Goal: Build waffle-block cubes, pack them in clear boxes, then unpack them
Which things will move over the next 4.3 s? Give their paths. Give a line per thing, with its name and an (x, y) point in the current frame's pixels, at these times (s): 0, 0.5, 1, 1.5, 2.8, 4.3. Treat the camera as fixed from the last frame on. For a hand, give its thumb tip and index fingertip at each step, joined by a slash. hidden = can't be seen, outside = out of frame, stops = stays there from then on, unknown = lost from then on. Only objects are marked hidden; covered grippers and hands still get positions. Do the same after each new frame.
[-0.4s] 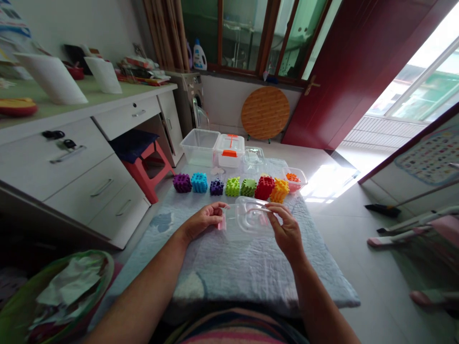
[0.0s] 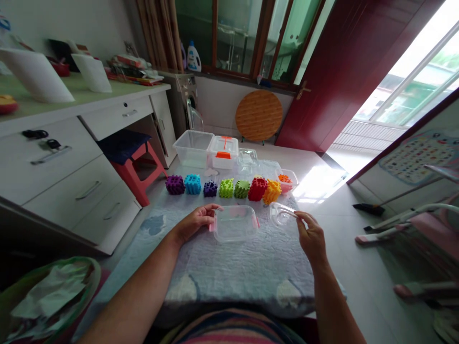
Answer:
clear plastic lid with handle: (284, 215) (281, 223) (284, 224) (281, 224) (280, 225) (284, 223)
right hand: (298, 218)/(293, 215) (294, 228)/(292, 215) (299, 224)/(299, 217) (294, 223)/(290, 216) (291, 228)/(282, 216) (285, 222)/(280, 217)

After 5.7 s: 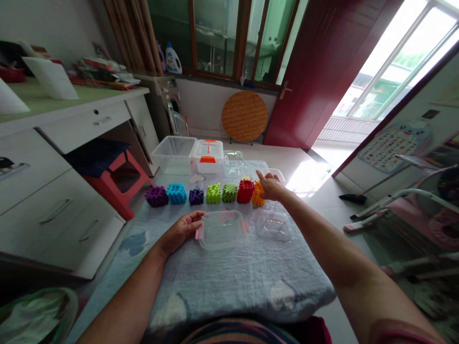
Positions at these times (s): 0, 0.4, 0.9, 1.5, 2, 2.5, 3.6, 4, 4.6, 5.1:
clear plastic box with pink latches: (222, 230) (222, 230) (222, 229) (223, 233) (226, 237) (234, 234) stops
stack of yellow waffle blocks: (260, 189) (262, 187) (232, 215) (233, 224) (235, 232) (230, 235) (232, 245) stops
left hand: (203, 223)/(208, 216) (203, 223)/(207, 217) (203, 223)/(207, 217) (207, 231)/(201, 233) (209, 249)/(215, 224) (223, 256)/(222, 246) stops
right hand: (262, 196)/(257, 172) (265, 196)/(261, 170) (239, 227)/(225, 204) (236, 237)/(226, 217) (237, 247)/(233, 228) (231, 244)/(230, 229) (239, 236)/(234, 236) (238, 234)/(229, 236) (246, 215)/(239, 219) (261, 198)/(255, 184)

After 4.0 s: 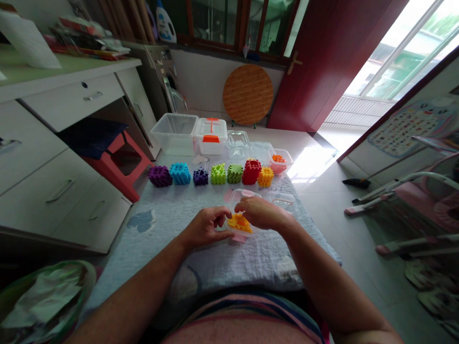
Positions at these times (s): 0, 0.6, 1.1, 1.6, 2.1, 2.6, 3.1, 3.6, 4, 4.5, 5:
stack of yellow waffle blocks: (266, 174) (266, 174) (265, 175) (263, 176) (263, 176) (264, 176) (248, 193) (236, 209) stops
left hand: (235, 235)/(231, 222) (235, 234)/(231, 221) (234, 233)/(230, 223) (229, 209)/(228, 199) (233, 209)/(228, 194) (230, 210)/(224, 191) (234, 216)/(227, 192) stops
right hand: (246, 213)/(236, 216) (255, 195)/(247, 199) (268, 179)/(261, 165) (267, 182)/(263, 171) (266, 184)/(264, 175) (266, 183)/(265, 175) (247, 208)/(243, 192) (236, 209)/(233, 199) (238, 203)/(236, 200) (240, 210)/(237, 198) (239, 207)/(236, 206)

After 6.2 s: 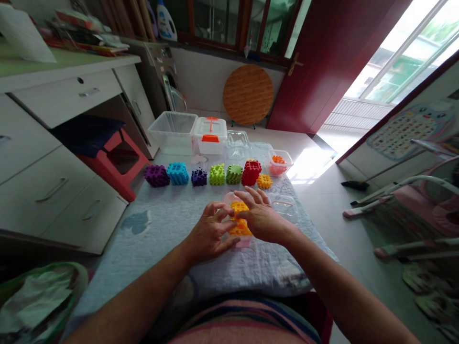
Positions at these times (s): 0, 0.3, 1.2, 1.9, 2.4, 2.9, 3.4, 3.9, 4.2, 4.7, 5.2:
stack of yellow waffle blocks: (264, 182) (264, 182) (264, 182) (263, 184) (263, 184) (263, 190) (237, 209) (238, 212) (238, 212) (237, 219) (237, 219)
left hand: (238, 240)/(241, 225) (238, 240)/(240, 228) (235, 239)/(241, 225) (220, 206)/(223, 195) (221, 205)/(224, 196) stops
right hand: (249, 222)/(233, 218) (247, 224)/(233, 219) (254, 207)/(245, 210) (262, 191)/(261, 178) (262, 191)/(261, 181) (266, 198)/(257, 188) (240, 213)/(237, 203) (247, 217)/(238, 208) (243, 219)/(240, 206) (245, 216)/(241, 212) (250, 206)/(244, 203)

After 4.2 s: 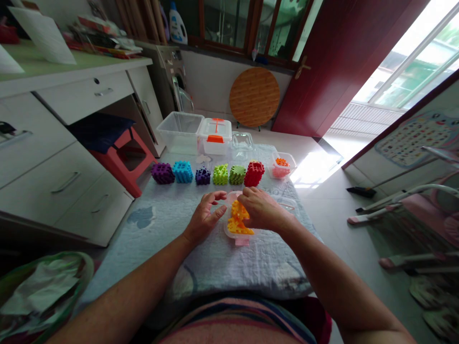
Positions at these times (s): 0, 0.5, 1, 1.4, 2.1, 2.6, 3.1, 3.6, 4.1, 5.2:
clear plastic box with pink latches: (241, 217) (241, 217) (241, 217) (242, 217) (238, 213) (234, 214) (235, 214) (236, 215) (236, 207) (236, 207)
clear plastic lid with handle: (285, 206) (285, 206) (284, 208) (283, 209) (275, 202) (237, 208) (237, 209) (239, 209) (238, 202) (237, 201)
stack of yellow waffle blocks: (240, 228) (240, 228) (240, 228) (240, 228) (233, 221) (232, 221) (232, 221) (233, 221) (227, 209) (228, 208)
stack of yellow waffle blocks: (240, 212) (239, 219) (239, 219) (239, 219) (234, 216) (231, 215) (232, 216) (235, 215) (232, 206) (233, 206)
left hand: (225, 206)/(226, 195) (225, 207)/(226, 195) (225, 207)/(226, 196) (229, 210)/(228, 197) (226, 201)/(223, 191) (221, 196)/(224, 193) (227, 208)/(225, 193) (227, 218)/(226, 197) (217, 199)/(212, 187) (222, 208)/(219, 188)
right hand: (245, 219)/(242, 206) (247, 216)/(243, 212) (252, 207)/(246, 204) (285, 208)/(281, 203) (282, 196)/(273, 197) (242, 206)/(231, 209) (242, 206)/(229, 208) (257, 200)/(254, 198) (257, 201)/(259, 200) (253, 202)/(251, 206)

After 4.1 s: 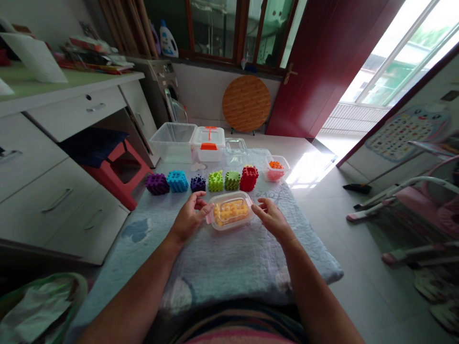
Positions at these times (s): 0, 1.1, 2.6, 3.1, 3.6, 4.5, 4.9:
clear plastic box with pink latches: (231, 213) (230, 213) (264, 198) (287, 186) (281, 187) (281, 187) hidden
clear plastic lid with handle: (231, 208) (230, 208) (266, 193) (289, 182) (283, 183) (283, 183) hidden
stack of yellow waffle blocks: (223, 216) (223, 215) (255, 196) (280, 183) (280, 185) hidden hidden
stack of yellow waffle blocks: (239, 210) (239, 211) (270, 203) (290, 192) (289, 192) hidden hidden
stack of yellow waffle blocks: (228, 212) (228, 212) (261, 197) (285, 186) (284, 188) hidden hidden
left hand: (212, 207)/(207, 195) (218, 215)/(214, 195) (214, 206)/(212, 194) (216, 207)/(212, 194) (217, 208)/(213, 195) (208, 199)/(206, 192) (205, 197)/(205, 191)
right hand: (252, 206)/(255, 204) (249, 207)/(247, 211) (265, 216)/(273, 188) (277, 194)/(300, 186) (280, 191)/(302, 180) (258, 160)/(254, 157) (247, 151)/(247, 152)

